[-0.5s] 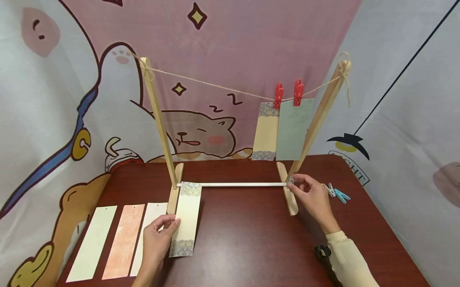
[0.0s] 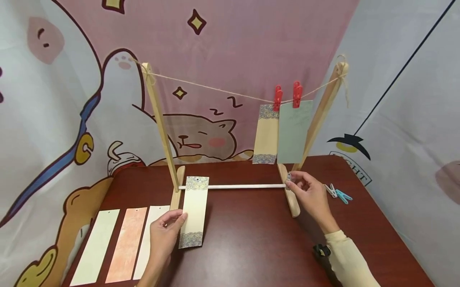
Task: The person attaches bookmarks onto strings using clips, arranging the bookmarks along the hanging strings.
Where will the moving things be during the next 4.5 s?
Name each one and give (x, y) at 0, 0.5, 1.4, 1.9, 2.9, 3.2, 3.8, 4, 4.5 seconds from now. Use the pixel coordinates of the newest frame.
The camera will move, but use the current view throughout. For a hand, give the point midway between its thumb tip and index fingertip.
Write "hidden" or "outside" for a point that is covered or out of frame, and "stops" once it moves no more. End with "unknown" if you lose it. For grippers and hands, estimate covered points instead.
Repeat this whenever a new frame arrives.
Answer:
cream bookmark with patterned ends: (194, 211) (204, 200) (216, 182) (220, 177) (232, 160) (234, 158) (239, 149) (240, 147) (242, 139)
gray clip: (289, 179) (287, 177) (270, 158) (262, 151) (255, 114) (255, 108) (254, 99) (253, 97) (252, 90)
left hand: (190, 214) (198, 204) (211, 187) (214, 182) (225, 165) (228, 162) (234, 154) (234, 152) (236, 145)
right hand: (294, 179) (292, 175) (276, 158) (268, 150) (260, 113) (261, 105) (260, 94) (259, 91) (259, 83)

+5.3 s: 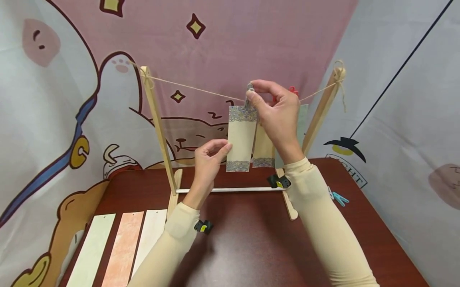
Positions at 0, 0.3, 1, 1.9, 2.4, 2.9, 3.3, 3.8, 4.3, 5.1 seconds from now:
left hand: (235, 144) (236, 144) (237, 146) (221, 161) (208, 177) (186, 196) (175, 205) (165, 218) (157, 232) (152, 243)
right hand: (254, 87) (253, 90) (251, 96) (263, 111) (271, 127) (281, 144) (286, 153) (294, 163) (297, 172) (310, 180)

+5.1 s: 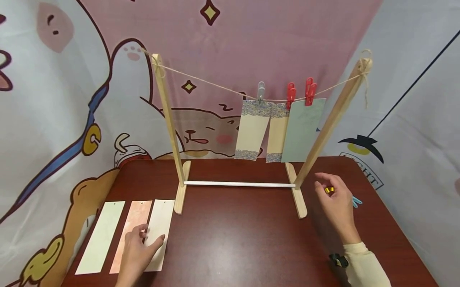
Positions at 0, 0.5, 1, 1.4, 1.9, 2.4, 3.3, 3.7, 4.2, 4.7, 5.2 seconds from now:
off-white bookmark: (158, 234) (158, 234) (158, 234) (162, 238) (164, 237) (164, 236) (163, 238) (160, 234) (170, 228) (174, 220) (177, 211)
yellow clip: (329, 190) (329, 190) (329, 190) (329, 190) (329, 192) (327, 194) (327, 196) (323, 190) (317, 187) (306, 181) (294, 175)
salmon pink bookmark: (131, 230) (131, 230) (131, 230) (131, 230) (138, 234) (135, 242) stops
left hand: (160, 233) (158, 239) (157, 242) (158, 246) (156, 249) (154, 247) (148, 244) (144, 241) (153, 235) (161, 225) (169, 214)
right hand: (322, 179) (327, 183) (329, 189) (335, 190) (332, 193) (332, 197) (330, 193) (328, 185) (323, 183) (311, 177) (300, 169)

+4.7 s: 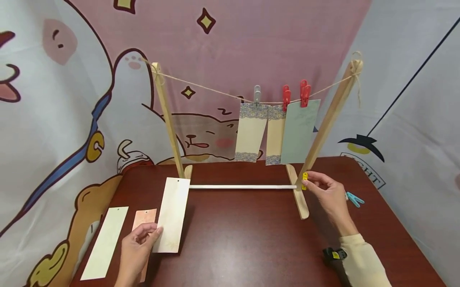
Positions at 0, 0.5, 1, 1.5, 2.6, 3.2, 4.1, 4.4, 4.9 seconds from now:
off-white bookmark: (172, 215) (178, 203) (188, 190) (195, 178) (212, 153) (218, 145) (222, 137) (223, 135) (225, 134)
yellow clip: (305, 181) (293, 175) (277, 165) (270, 158) (251, 131) (243, 112) (235, 91) (231, 86) (228, 90)
left hand: (164, 228) (172, 217) (181, 204) (188, 191) (206, 167) (212, 160) (216, 151) (218, 149) (221, 148)
right hand: (311, 178) (300, 169) (285, 162) (277, 153) (258, 126) (251, 106) (242, 83) (237, 77) (232, 81)

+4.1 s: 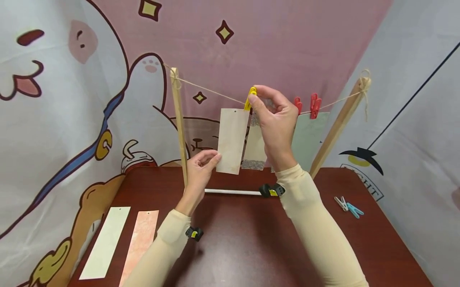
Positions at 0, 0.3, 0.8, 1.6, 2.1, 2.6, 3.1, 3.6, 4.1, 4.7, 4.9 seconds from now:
yellow clip: (250, 99) (247, 94) (243, 97) (242, 102) stops
left hand: (224, 155) (226, 153) (229, 152) (230, 153) (224, 160) (217, 170) (207, 184) (194, 196) (181, 205) (166, 214) (163, 218)
right hand: (257, 91) (253, 85) (247, 89) (249, 94) (262, 101) (273, 118) (284, 131) (291, 144) (297, 155) (305, 166) (307, 169)

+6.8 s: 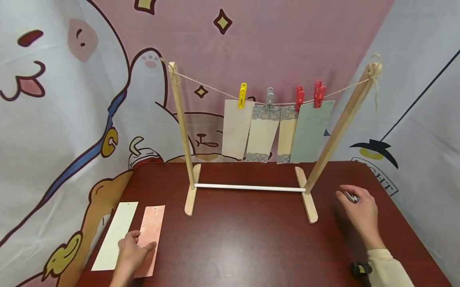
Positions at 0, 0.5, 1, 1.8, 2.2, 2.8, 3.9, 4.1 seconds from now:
salmon pink bookmark: (149, 239) (155, 237) (154, 238) (150, 242) (154, 237) (163, 228) (172, 215) (171, 211)
pale gray clip: (350, 197) (350, 197) (350, 197) (344, 203) (342, 196) (342, 189) (317, 178) (308, 175)
left hand: (151, 241) (149, 244) (145, 243) (147, 238) (146, 234) (154, 225) (169, 208) (172, 206)
right hand: (346, 190) (352, 195) (356, 198) (349, 208) (348, 197) (347, 189) (322, 176) (315, 173)

